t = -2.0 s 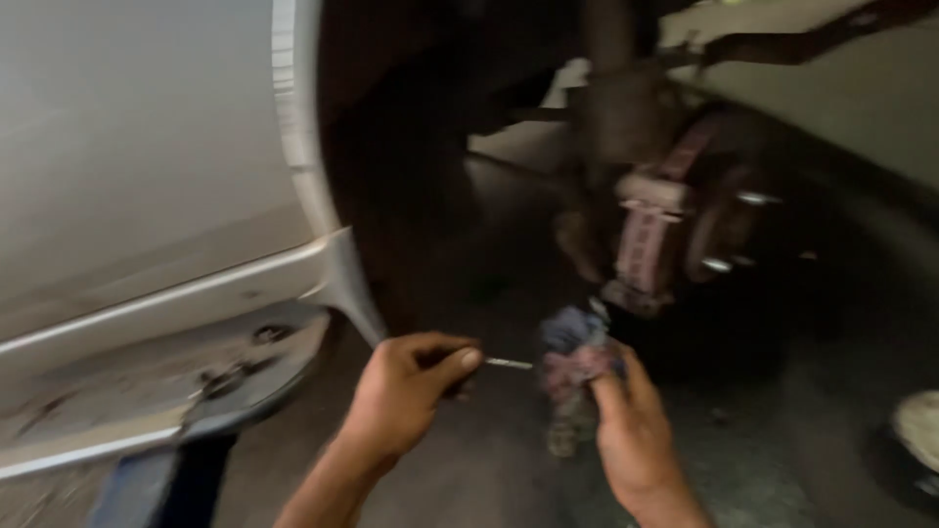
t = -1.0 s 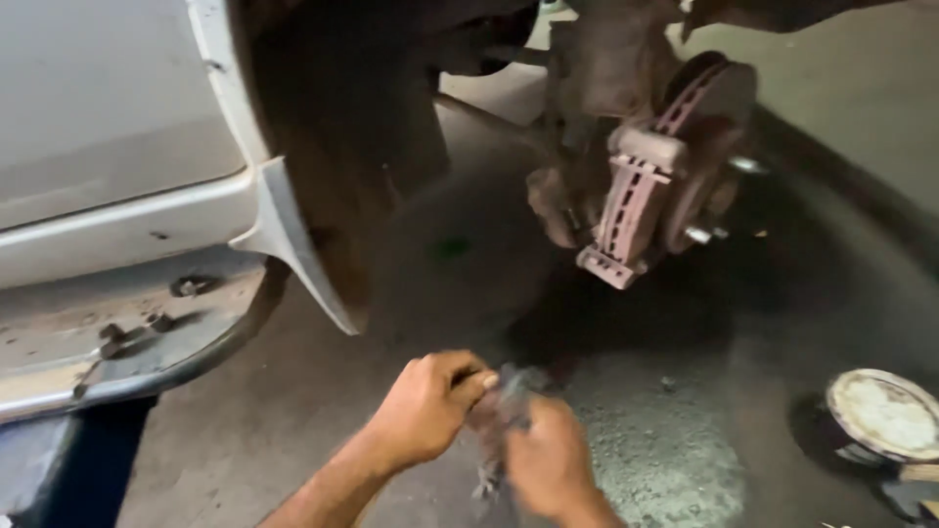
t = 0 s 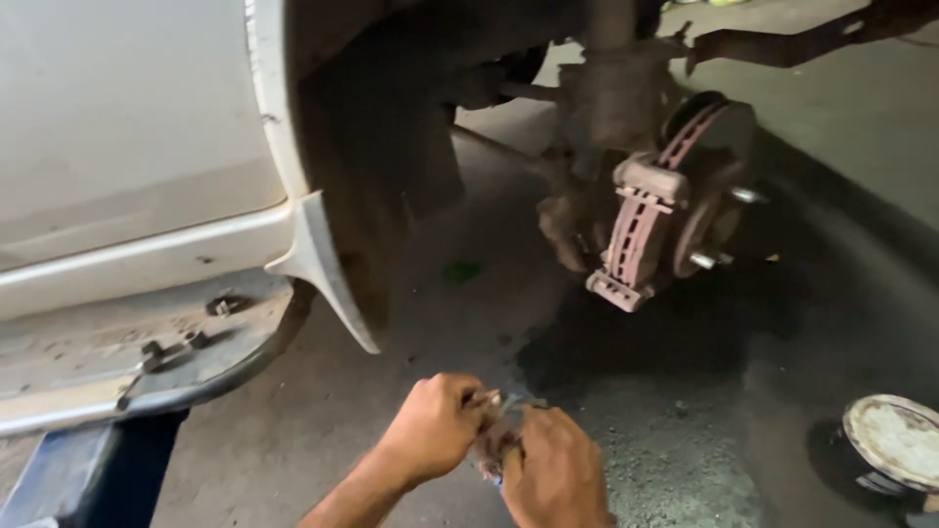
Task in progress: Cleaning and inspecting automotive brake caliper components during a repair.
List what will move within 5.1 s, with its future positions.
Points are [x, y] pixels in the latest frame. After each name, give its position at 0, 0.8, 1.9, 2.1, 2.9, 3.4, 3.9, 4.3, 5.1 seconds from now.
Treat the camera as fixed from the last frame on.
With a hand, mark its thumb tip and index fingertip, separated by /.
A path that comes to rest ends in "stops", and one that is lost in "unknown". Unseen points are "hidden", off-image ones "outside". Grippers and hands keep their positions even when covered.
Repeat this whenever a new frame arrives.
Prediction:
dirty blue and pink rag: [499, 433] [491, 425] [525, 467] [572, 439] [545, 489] outside outside hidden hidden
metal caliper guide pin: hidden hidden hidden [495, 388] [479, 360] [499, 398] [488, 417] [507, 405] [541, 382]
ribbed rubber pin boot: hidden hidden hidden hidden hidden hidden hidden [680, 372] [618, 388]
left hand: [486, 405]/[488, 402] [469, 393]/[484, 378] [508, 429]/[523, 402] [473, 383]/[485, 361] [474, 358]/[472, 339] [501, 384]/[497, 366] [491, 392]/[490, 375] [486, 395]/[480, 373] [514, 388]/[515, 365]
right hand: [517, 442]/[518, 425] [493, 429]/[491, 402] [549, 406]/[513, 419] [580, 388]/[565, 384] [526, 455]/[511, 434] outside outside/[652, 518] [692, 379]/[674, 350] [611, 400]/[605, 377]

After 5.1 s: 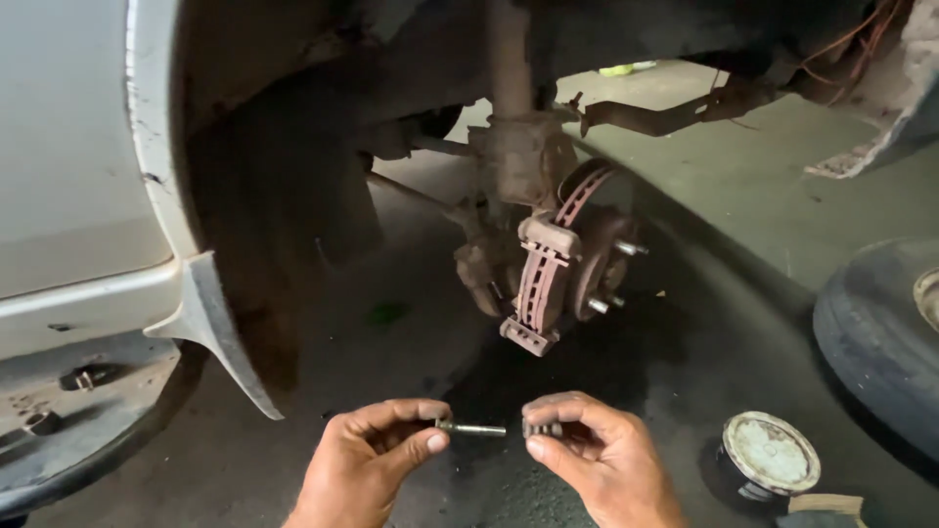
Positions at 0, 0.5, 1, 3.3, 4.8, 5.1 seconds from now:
metal caliper guide pin: [469, 428] [485, 451] hidden hidden hidden hidden
ribbed rubber pin boot: [543, 430] [515, 447] [492, 472] hidden [514, 401] [553, 376]
rusty brake caliper: [478, 277] [478, 277] [478, 277] [426, 282] [441, 288] [449, 279]
left hand: [442, 436]/[444, 412] [477, 471]/[485, 430] [473, 481]/[488, 449] [399, 283]/[413, 295] [424, 289]/[432, 300] [433, 290]/[436, 292]
right hand: [536, 442]/[531, 419] [502, 465]/[502, 441] [494, 468]/[486, 460] unknown

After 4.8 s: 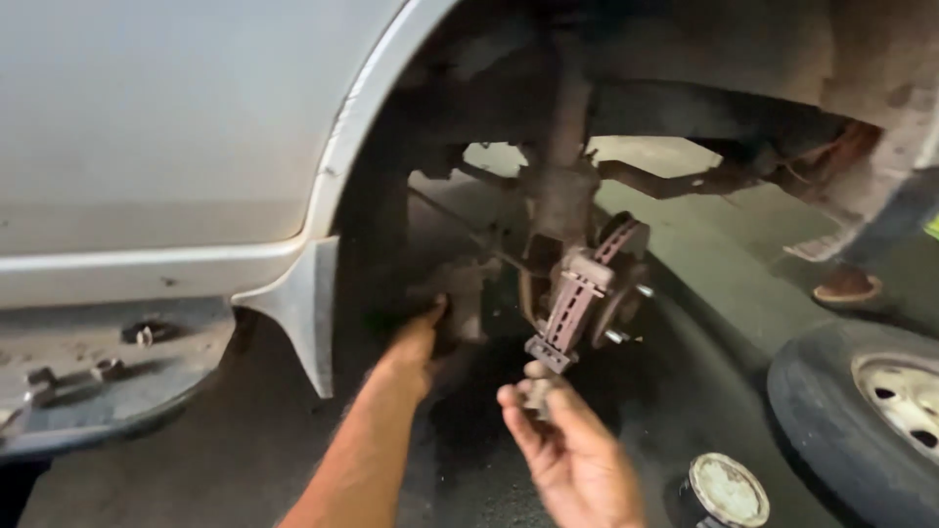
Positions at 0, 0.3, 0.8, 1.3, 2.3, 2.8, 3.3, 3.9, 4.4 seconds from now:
ribbed rubber pin boot: [536, 395] [564, 380] [556, 407] [524, 413] [506, 422] [508, 422] [514, 423] [551, 412] [522, 429]
rusty brake caliper: [458, 301] [464, 295] [467, 290] [488, 285] stops
left hand: [439, 299]/[438, 312] [443, 303]/[441, 306] [447, 296]/[454, 297] [422, 297]/[420, 303] [400, 422]/[375, 414] [397, 423]/[374, 418] [398, 426]/[374, 425] [402, 428]/[378, 435] [399, 429]/[378, 431]
right hand: [554, 389]/[534, 375] [586, 373]/[566, 371] [575, 391]/[559, 409] [541, 400]/[524, 413] [498, 426]/[496, 417] [500, 426]/[498, 416] [505, 427]/[505, 418] [567, 413]/[551, 395] [525, 421]/[523, 423]

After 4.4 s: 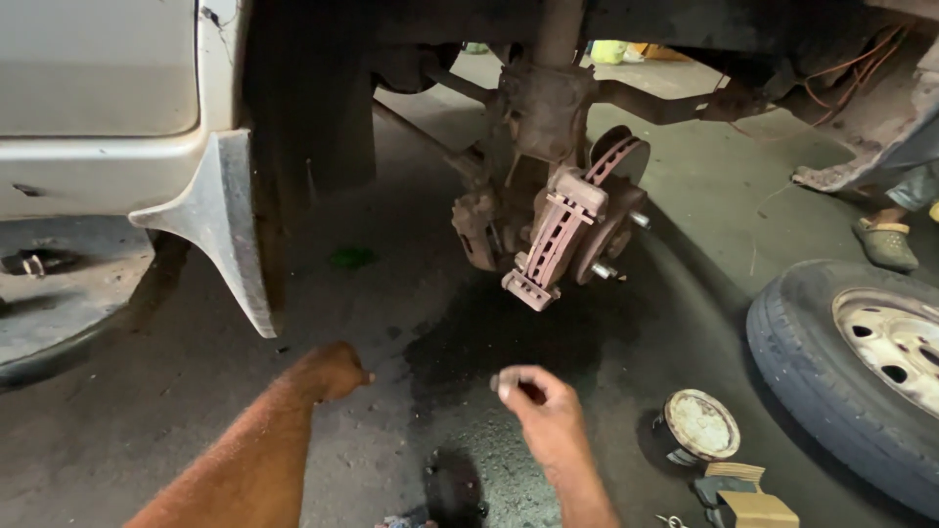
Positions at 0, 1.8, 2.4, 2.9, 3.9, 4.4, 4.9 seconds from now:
dirty blue and pink rag: [406, 522] [424, 520] [509, 411] [506, 414] [558, 429] [561, 409] [528, 384]
ribbed rubber pin boot: [506, 384] [448, 406] hidden hidden hidden hidden hidden
rusty brake caliper: [478, 229] [478, 229] [478, 229] [478, 229] [478, 229] [478, 229] [425, 235]
left hand: [375, 378]/[353, 379] [427, 403]/[427, 407] [490, 392]/[484, 401] [482, 410]/[492, 406] [442, 471]/[445, 486] [451, 257]/[460, 271] [414, 214]/[420, 225]
right hand: [510, 377]/[508, 379] [457, 520]/[457, 515] [511, 418]/[502, 412] [512, 416]/[527, 406] [591, 416]/[578, 408] [572, 408]/[562, 404] unknown

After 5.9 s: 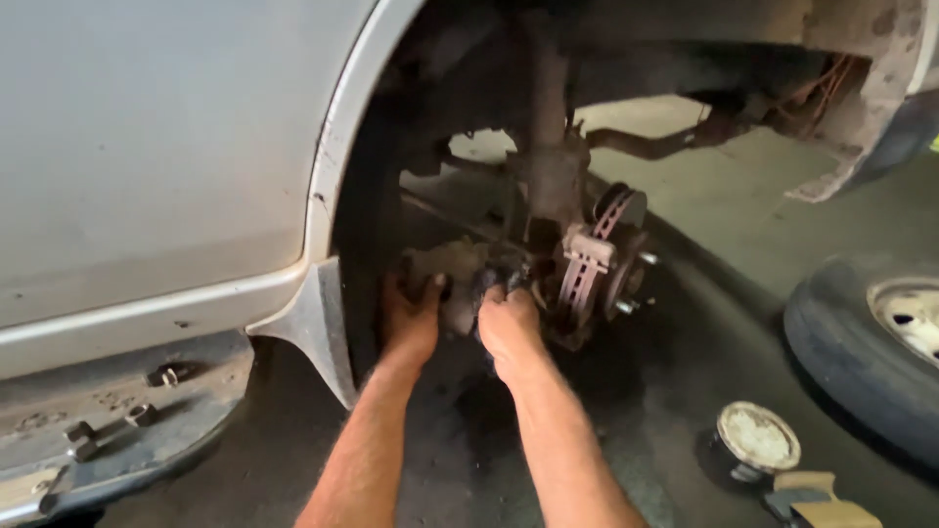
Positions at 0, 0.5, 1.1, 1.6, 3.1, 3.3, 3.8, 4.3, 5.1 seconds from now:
dirty blue and pink rag: [502, 286] [540, 283] [490, 386] [540, 380] [527, 401] [527, 349] [511, 280] [511, 296] [500, 308]
rusty brake caliper: [449, 282] [460, 277] [457, 286] [463, 281] [469, 275] [456, 288] [463, 292] [463, 285] [459, 294]
left hand: [440, 281]/[408, 268] [449, 284]/[401, 271] [439, 284]/[404, 270] [448, 294]/[432, 289] [449, 293]/[424, 273] [446, 299]/[423, 281] [448, 303]/[436, 291] [439, 303]/[425, 290] [442, 302]/[426, 290]
right hand: [492, 291]/[492, 303] [522, 293]/[522, 289] [490, 385]/[502, 378] [556, 365]/[548, 364] [525, 386]/[534, 387] [545, 331]/[537, 325] [495, 286]/[515, 257] [522, 288]/[519, 286] [501, 278]/[496, 291]

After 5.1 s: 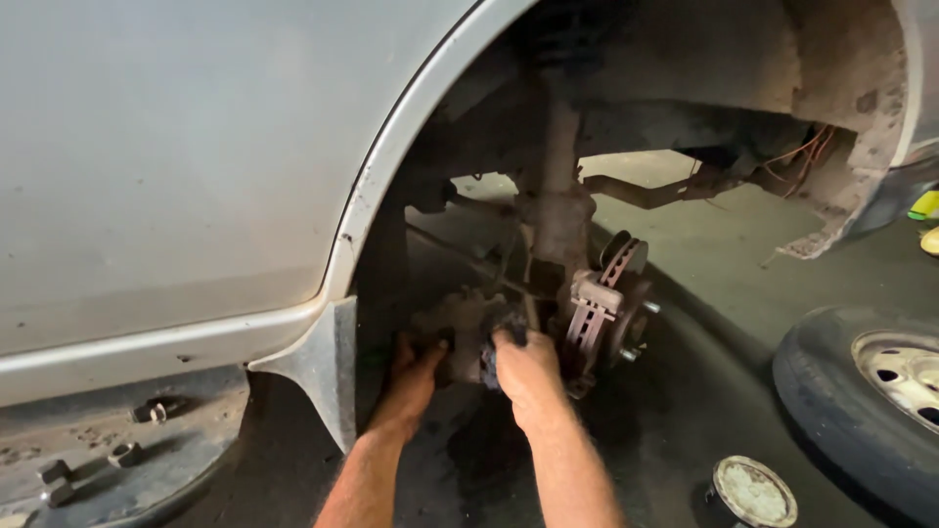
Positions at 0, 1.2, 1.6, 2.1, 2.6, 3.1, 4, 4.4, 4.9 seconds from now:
dirty blue and pink rag: [502, 349] [498, 334] [494, 375] [502, 334] [513, 334] [485, 386] [498, 374] [500, 326] [498, 321]
right hand: [504, 320]/[497, 332] [491, 345]/[512, 337] [516, 329]/[503, 328] [495, 342]/[508, 339] [489, 335]/[509, 333] [503, 322]/[489, 322] [509, 343]/[517, 348] [491, 319]/[509, 324] [484, 327]/[492, 323]

